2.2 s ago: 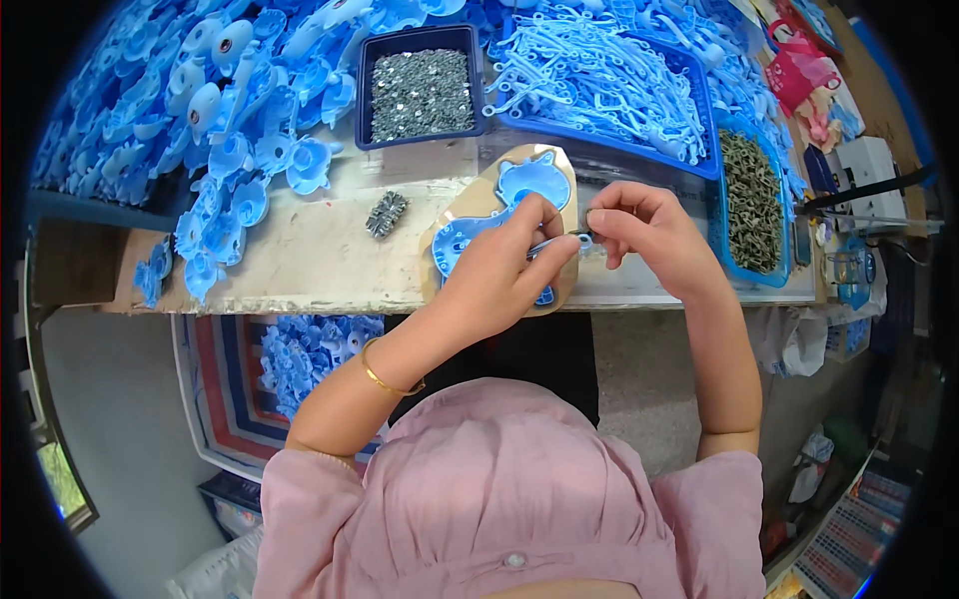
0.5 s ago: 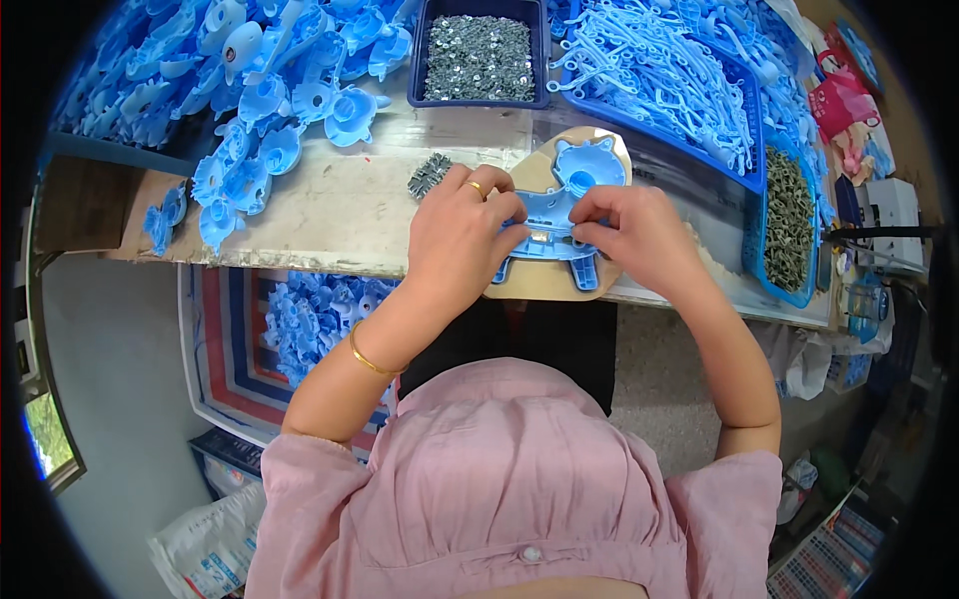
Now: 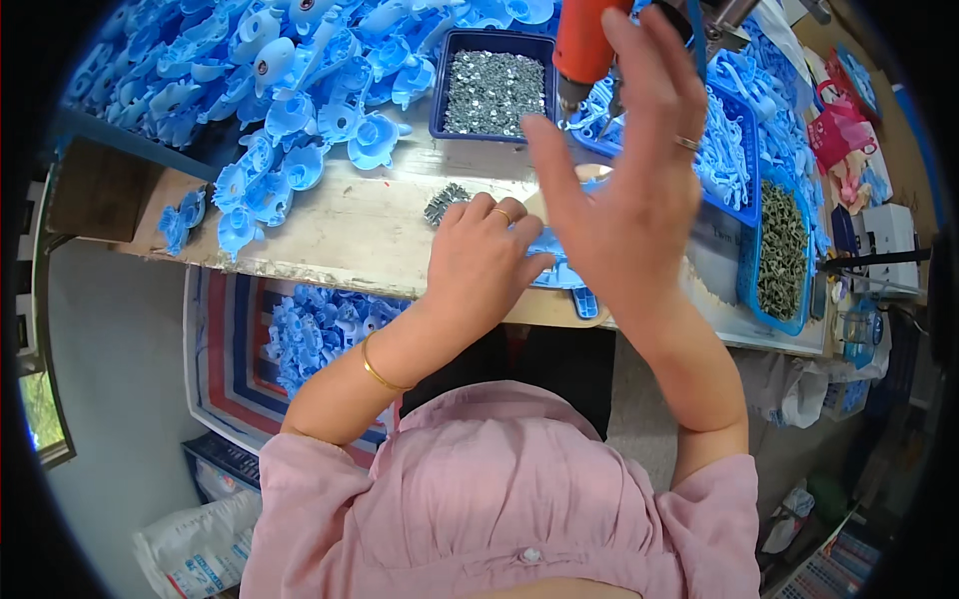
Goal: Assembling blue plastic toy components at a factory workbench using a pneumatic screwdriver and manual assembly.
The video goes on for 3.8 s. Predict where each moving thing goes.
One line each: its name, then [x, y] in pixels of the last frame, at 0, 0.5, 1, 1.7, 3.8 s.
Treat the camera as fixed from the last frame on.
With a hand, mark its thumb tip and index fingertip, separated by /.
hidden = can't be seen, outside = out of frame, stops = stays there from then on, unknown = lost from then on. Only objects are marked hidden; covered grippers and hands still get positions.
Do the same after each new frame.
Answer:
orange electric screwdriver: [587, 42] [603, 19] [657, 37] [671, 81] outside
black and silver pneumatic screwdriver: [722, 22] [722, 22] hidden hidden [692, 30]
left hand: [537, 251]/[526, 239] [514, 116]/[507, 103] [536, 130]/[527, 116] [568, 259]/[560, 213] [562, 298]/[566, 253]
right hand: [539, 109]/[601, 45] [517, 55]/outside [559, 67]/[588, 17] [551, 121]/[554, 83] unknown

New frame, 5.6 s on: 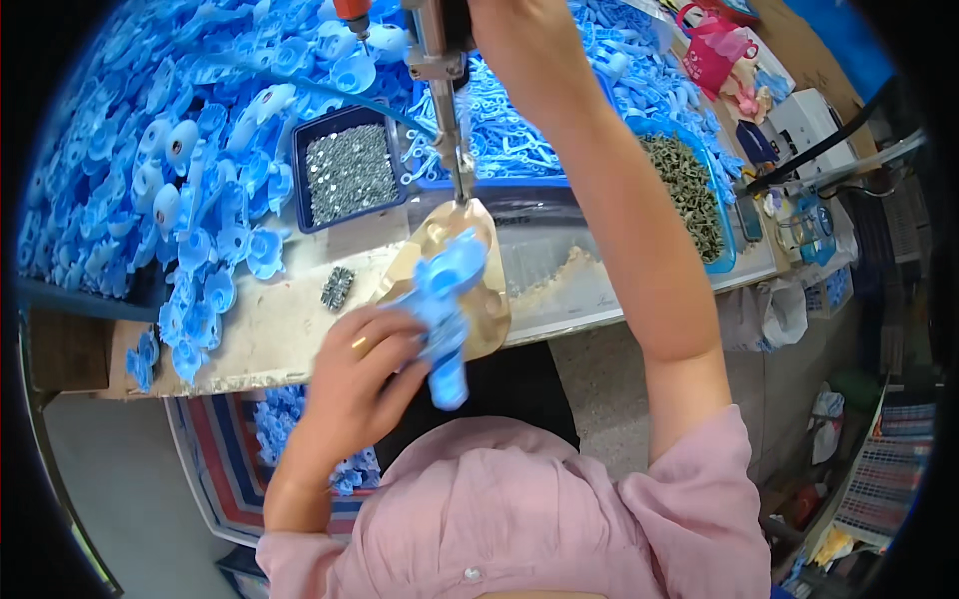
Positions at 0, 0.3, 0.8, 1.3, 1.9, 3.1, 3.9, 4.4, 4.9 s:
black and silver pneumatic screwdriver: [439, 60] [421, 31] stops
blue toy cat body shell: [441, 292] [253, 420] hidden hidden hidden hidden hidden hidden hidden
blue toy hind leg: hidden hidden [659, 102] [563, 276] [449, 313] [411, 328] [407, 322] [416, 316] [404, 313]
left hand: [422, 368]/[415, 353] [263, 459]/[240, 423] [456, 385]/[452, 348] [556, 297]/[560, 217] [452, 330]/[458, 292] [414, 346]/[413, 313] [410, 342]/[409, 308] [415, 340]/[413, 305] [417, 363]/[418, 334]
right hand: outside [636, 80]/[646, 65] [668, 106]/[668, 101] [577, 296]/[581, 282] [600, 58]/[598, 50] [676, 113]/[678, 104] [677, 100]/[681, 87] [647, 76]/[640, 65] [539, 166]/[530, 144]

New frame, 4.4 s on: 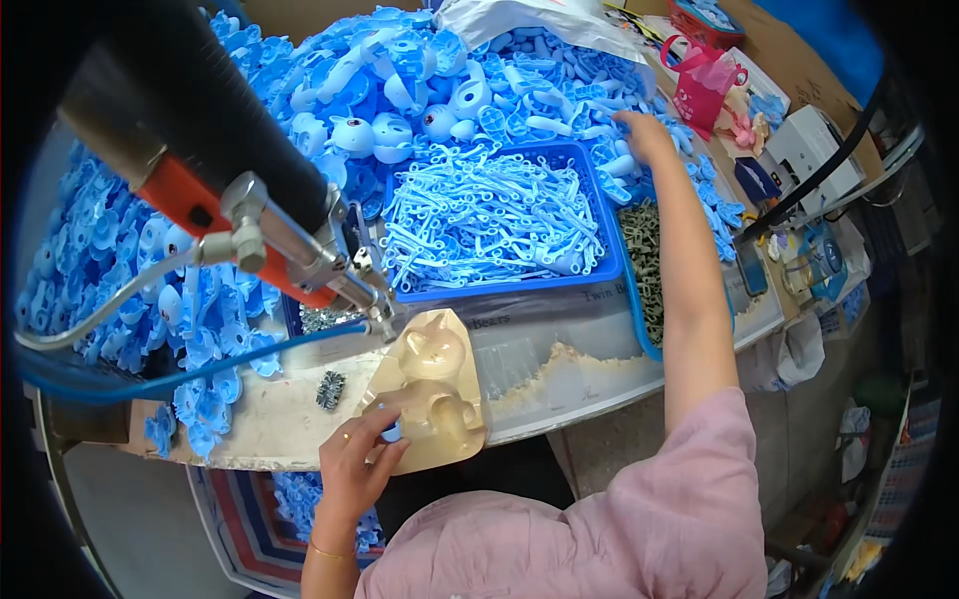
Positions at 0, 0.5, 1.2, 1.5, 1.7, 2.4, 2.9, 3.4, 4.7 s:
blue toy hind leg: [391, 431] [382, 424] [371, 455] stops
blue toy front leg: hidden [493, 302] [448, 429] [454, 437] stops
blue toy cat body shell: hidden hidden [190, 397] [194, 394] [189, 396] [407, 391] [417, 386] [426, 399] [410, 405]
thin blue plastic lever: hidden hidden hidden hidden hidden hidden hidden [481, 267] [428, 440]
left hand: [398, 444]/[392, 415] [404, 461]/[402, 437] [225, 441]/[203, 422] [219, 440]/[199, 429] [214, 454]/[200, 437] [408, 449]/[363, 390] [406, 440]/[384, 391] [401, 436]/[392, 394] [461, 412]/[465, 405]
right hand: [628, 129]/[620, 117] [501, 276]/[491, 251] [465, 396]/[456, 389] [461, 386]/[453, 383] [453, 394]/[432, 378] [434, 433]/[408, 424] [446, 429]/[418, 420] [508, 252]/[512, 235] [535, 353]/[526, 343]

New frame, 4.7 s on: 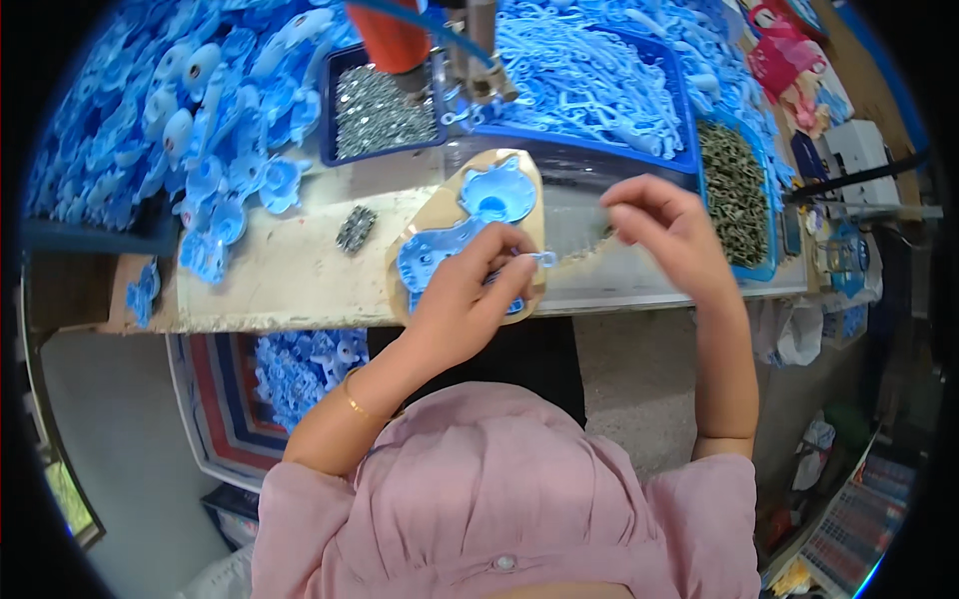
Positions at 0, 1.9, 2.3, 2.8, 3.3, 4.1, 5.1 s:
orange electric screwdriver: [390, 36] [390, 36] [390, 36] [390, 36] [386, 5] [458, 3] [477, 70]
thin blue plastic lever: [527, 261] [456, 256] [460, 260] [454, 260] stops
small metal pin: [608, 232] [495, 258] [497, 265] [495, 259] stops
left hand: [525, 261]/[526, 258] [441, 267]/[432, 243] [440, 271]/[432, 256] [438, 259]/[432, 245] [387, 131]/[374, 118] [403, 137]/[392, 132] [450, 271]/[427, 207]
right hand: [613, 216]/[603, 205] [507, 248]/[504, 230] [503, 255]/[501, 247] [437, 198]/[430, 147] [316, 46]/outside [367, 62]/[386, 7] [372, 172]/[369, 120]

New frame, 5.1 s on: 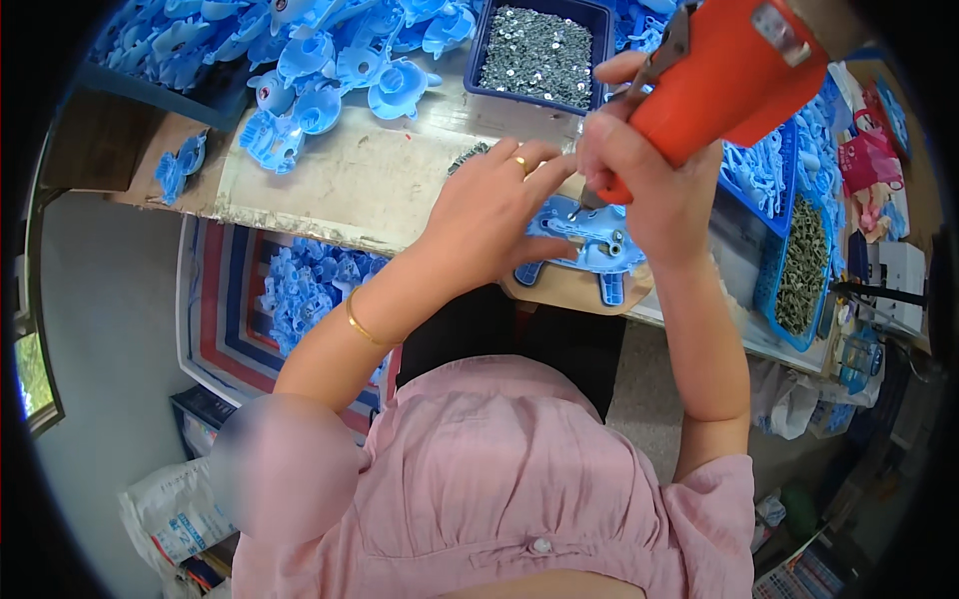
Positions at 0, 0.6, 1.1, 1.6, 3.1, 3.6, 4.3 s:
orange electric screwdriver: [716, 87] [683, 111] [670, 53] outside stops
black and silver pneumatic screwdriver: hidden hidden hidden [804, 81] outside stops
blue toy hind leg: hidden hidden hidden hidden [804, 178] [731, 206] [548, 235]
left hand: [566, 243]/[568, 173] [555, 258]/[556, 184] [550, 260]/[553, 182] [588, 282]/[602, 244] [317, 335]/[306, 262] [702, 269]/[723, 208] [532, 284]/[562, 255]
right hand: [591, 121]/[595, 68] [550, 153]/[567, 144] [711, 98]/[703, 67] unknown

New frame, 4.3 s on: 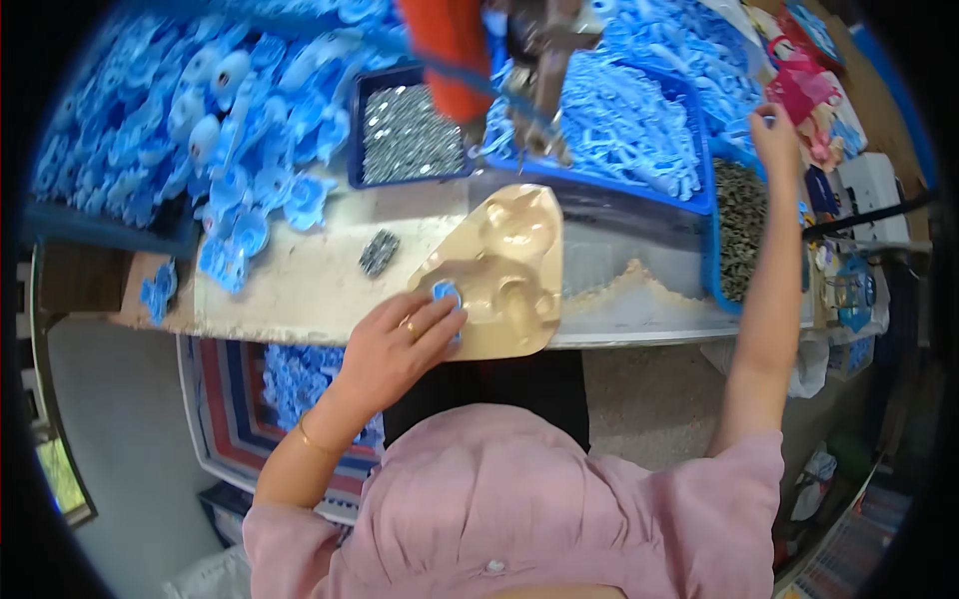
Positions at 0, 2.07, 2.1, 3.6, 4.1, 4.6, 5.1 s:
blue toy hind leg: [447, 299] [440, 328] [440, 328] hidden hidden hidden hidden
blue toy front leg: [769, 121] hidden hidden [522, 329] stops
blue toy cat body shell: [232, 252] [489, 264] [490, 264] [502, 262] stops
thin blue plastic lever: hidden hidden hidden [516, 273] [494, 293] [481, 286] [502, 304]
small metal pin: hidden hidden hidden hidden hidden [730, 221] [522, 282]
left hand: [451, 344]/[465, 313] [440, 330]/[432, 259] [440, 329]/[433, 258] [521, 270]/[537, 249] [497, 267]/[522, 263] [491, 286]/[495, 285] [512, 301]/[503, 293]
right hand: [747, 111]/[753, 111] [518, 325]/[477, 308] [519, 325]/[478, 309] [534, 270]/[505, 268] [721, 232]/[724, 218] [734, 222]/[732, 218] [538, 278]/[529, 271]

